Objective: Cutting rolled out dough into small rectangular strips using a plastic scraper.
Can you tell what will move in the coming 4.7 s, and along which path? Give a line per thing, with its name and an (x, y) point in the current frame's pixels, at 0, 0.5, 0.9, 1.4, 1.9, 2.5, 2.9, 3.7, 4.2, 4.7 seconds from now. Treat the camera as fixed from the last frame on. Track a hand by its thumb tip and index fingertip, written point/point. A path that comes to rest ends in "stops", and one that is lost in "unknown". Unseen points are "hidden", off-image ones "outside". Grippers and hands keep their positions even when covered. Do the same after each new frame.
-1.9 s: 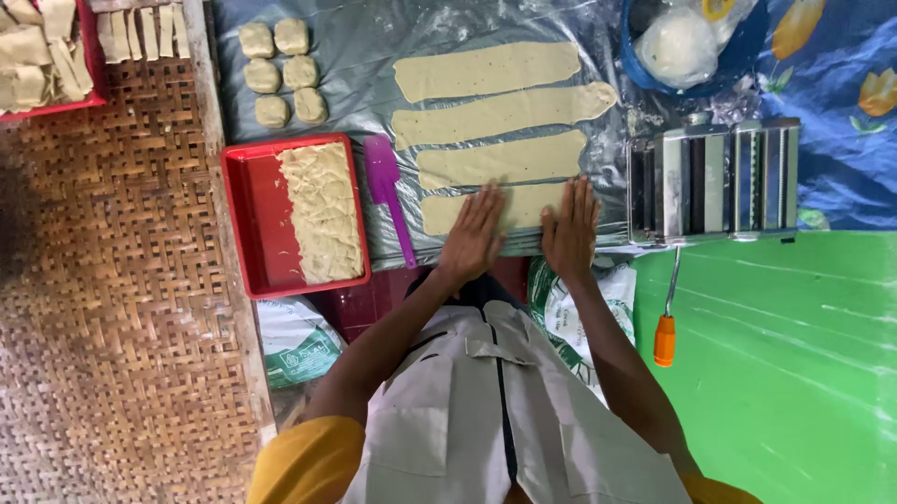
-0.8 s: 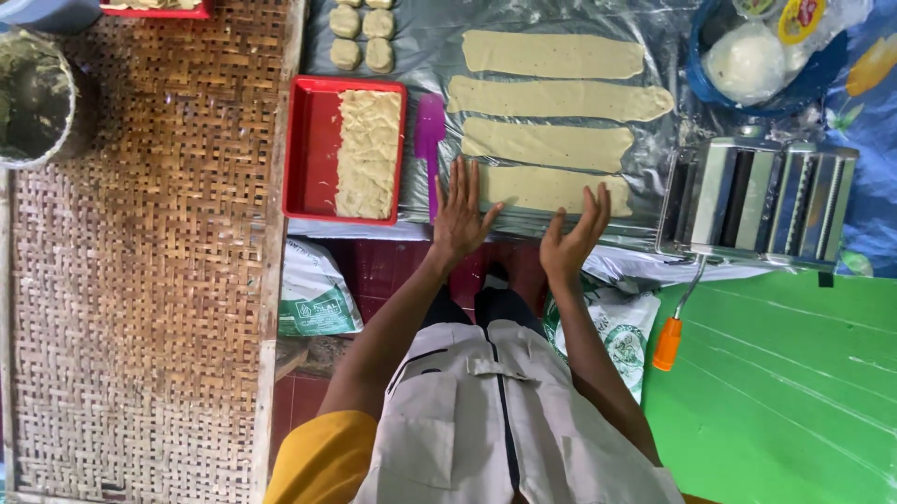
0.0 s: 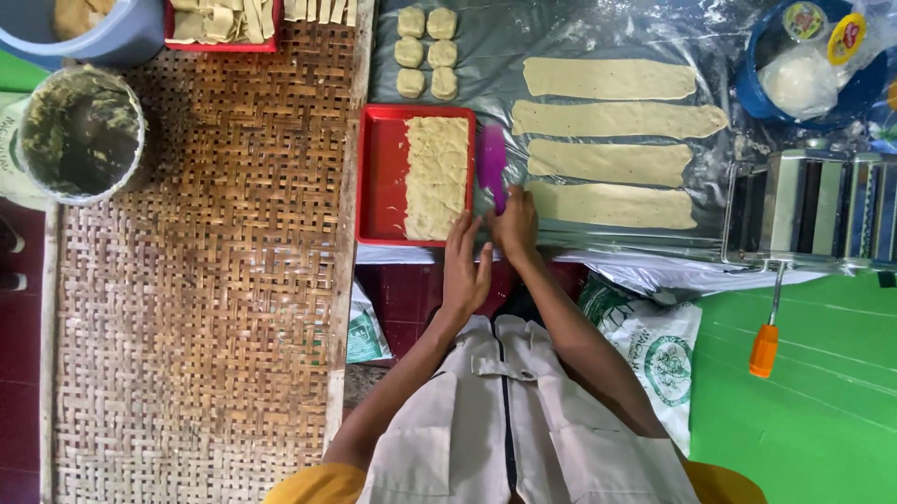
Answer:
purple plastic scraper: (495, 171) (543, 205) (535, 201) (540, 200) (540, 203) (541, 226) (538, 206) (570, 237) (567, 226) (528, 227)
small dough scrap: hidden hidden hidden hidden hidden hidden hidden hidden (447, 200) (384, 216)
left hand: (489, 245)/(483, 220) (505, 225)/(514, 214) (520, 216)/(523, 200) (527, 218)/(531, 197) (528, 217)/(532, 197) (530, 215)/(532, 196) (527, 216)/(531, 197) (528, 208)/(528, 203) (450, 206)/(447, 193) (395, 208)/(393, 204)
right hand: (495, 208)/(508, 191) (536, 247)/(541, 243) (536, 249)/(537, 243) (532, 247)/(534, 246) (534, 246)/(534, 248) (534, 272)/(533, 276) (529, 248)/(532, 252) (554, 285)/(544, 286) (556, 277)/(546, 281) (531, 276)/(522, 283)

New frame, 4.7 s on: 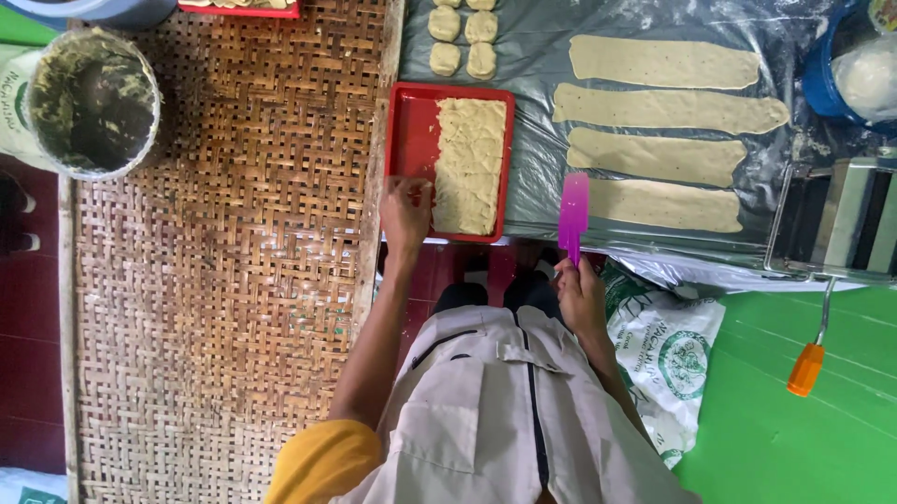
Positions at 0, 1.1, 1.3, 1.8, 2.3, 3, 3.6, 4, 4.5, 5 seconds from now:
purple plastic scraper: (573, 218) (544, 212) (546, 212) (591, 204) (575, 200) (573, 199) (574, 199) (573, 219) (574, 240) (586, 207)
small dough scrap: (416, 196) hidden hidden (384, 226) stops
left hand: (427, 187)/(424, 183) (421, 220)/(411, 207) (416, 220)/(402, 224) (506, 230)/(514, 212) (550, 214)/(561, 188) (561, 214)/(571, 184) (564, 215)/(572, 183) (559, 214)/(567, 181) (561, 214)/(569, 181) (570, 224)/(580, 190)
right hand: (568, 266)/(557, 272) (548, 257)/(537, 264) (550, 259)/(540, 265) (581, 241)/(579, 246) (569, 241)/(573, 242) (567, 235)/(567, 245) (566, 234)/(569, 245) (566, 262)/(565, 266) (566, 276)/(562, 289) (578, 241)/(579, 255)

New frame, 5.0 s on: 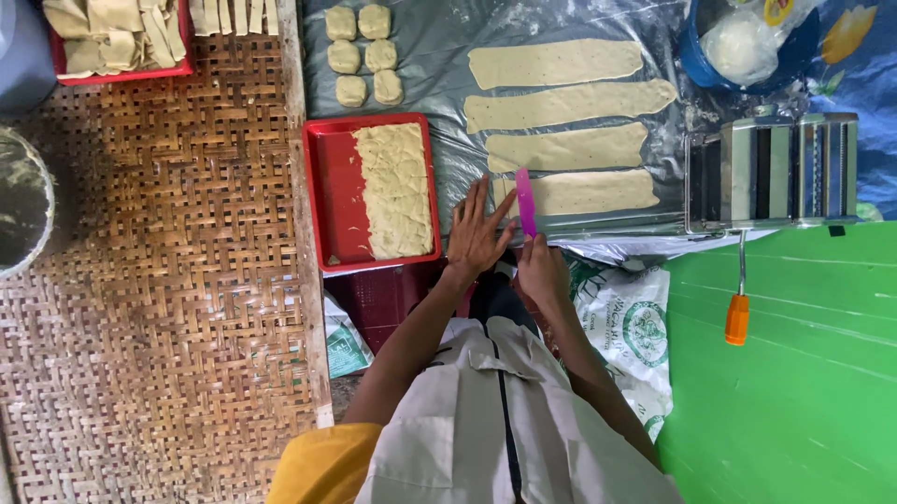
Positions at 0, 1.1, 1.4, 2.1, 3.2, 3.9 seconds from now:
purple plastic scraper: (526, 204) (524, 206) (527, 227) (538, 214) (532, 203) (534, 226)
right hand: (525, 238)/(529, 250) (521, 244)/(523, 251) (528, 261)/(529, 274) (543, 246)/(538, 257) (535, 235)/(531, 247) (536, 258)/(534, 273)

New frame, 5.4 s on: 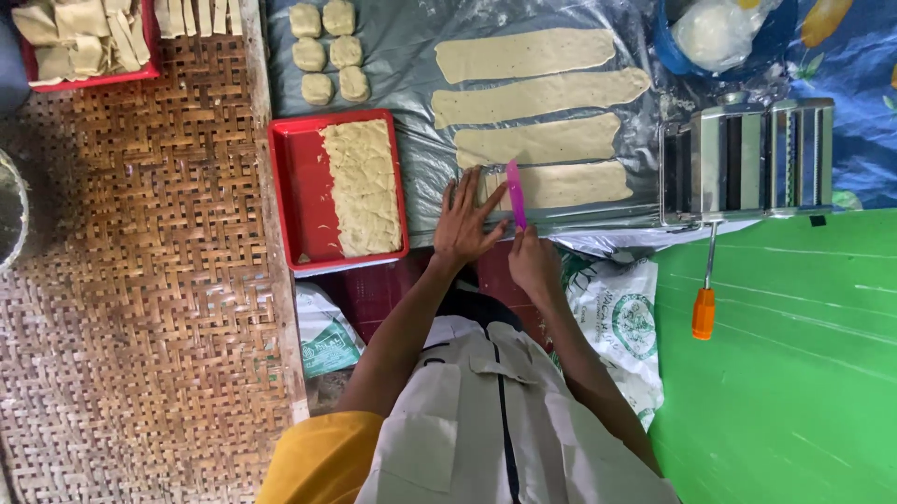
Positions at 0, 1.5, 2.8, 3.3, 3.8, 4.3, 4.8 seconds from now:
purple plastic scraper: (516, 196) (514, 192) (521, 197) (521, 193) (520, 197) (522, 224) (520, 200)
right hand: (518, 230)/(521, 242) (509, 226)/(511, 235) (525, 227)/(524, 239) (517, 226)/(520, 237) (517, 231)/(516, 241) (523, 256)/(522, 270) (514, 232)/(518, 242)

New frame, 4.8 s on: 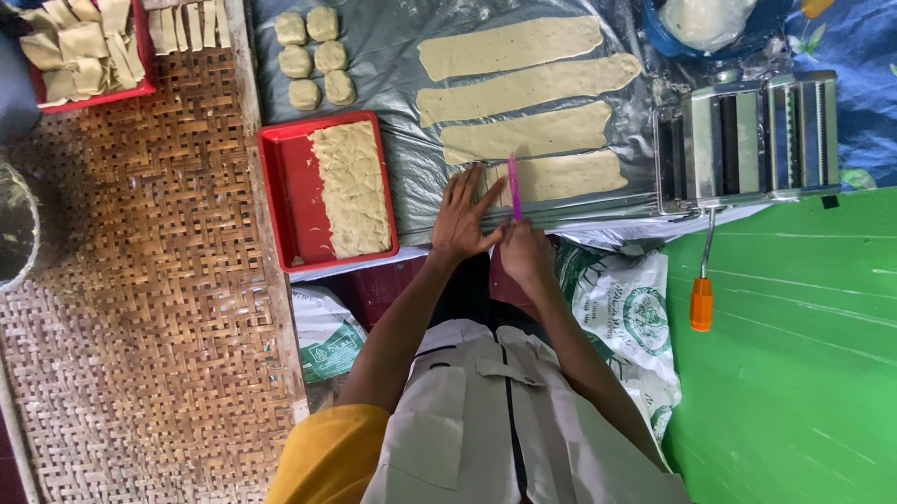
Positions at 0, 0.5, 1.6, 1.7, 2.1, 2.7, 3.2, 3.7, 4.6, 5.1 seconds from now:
purple plastic scraper: (514, 190) (533, 188) (526, 186) (525, 185) (524, 183) (524, 187) (529, 219) (524, 191) (535, 187) (534, 187)
left hand: (507, 227)/(505, 181) (509, 224)/(507, 180) (520, 225)/(518, 181) (520, 225)/(518, 181) (519, 226)/(518, 181) (519, 224)/(517, 181) (518, 224)/(516, 181) (518, 223)/(518, 180) (527, 232)/(528, 183) (529, 229)/(529, 180)
right hand: (509, 224)/(516, 234) (538, 220)/(535, 230) (530, 218)/(531, 230) (527, 219)/(530, 232) (526, 221)/(529, 229) (525, 225)/(525, 233) (531, 253)/(530, 265) (524, 224)/(525, 234) (539, 220)/(540, 233) (539, 220)/(538, 234)

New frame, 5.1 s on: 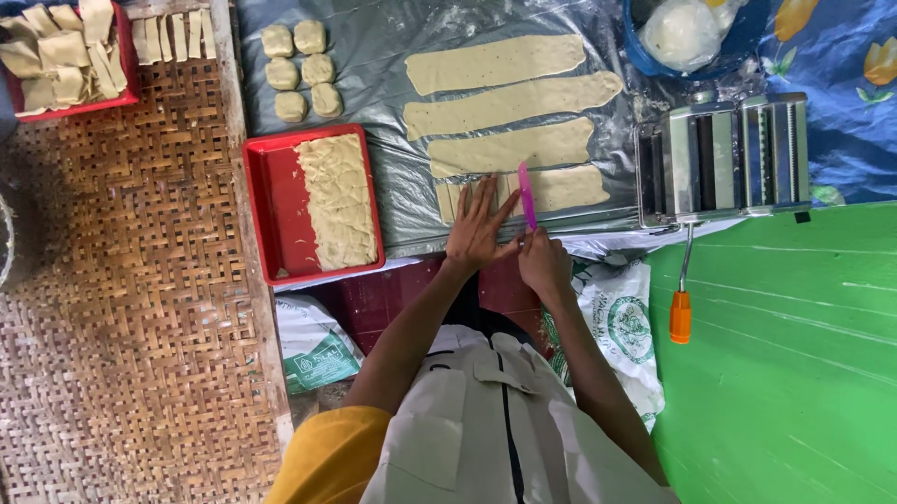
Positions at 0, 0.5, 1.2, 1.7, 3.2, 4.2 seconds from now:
purple plastic scraper: (527, 199) (527, 200) (535, 237) (528, 196) (540, 194) (538, 197)
right hand: (532, 232)/(531, 245) (528, 233)/(531, 245) (538, 267)/(533, 285) (529, 229)/(531, 242) (542, 226)/(543, 240) (535, 229)/(536, 245)

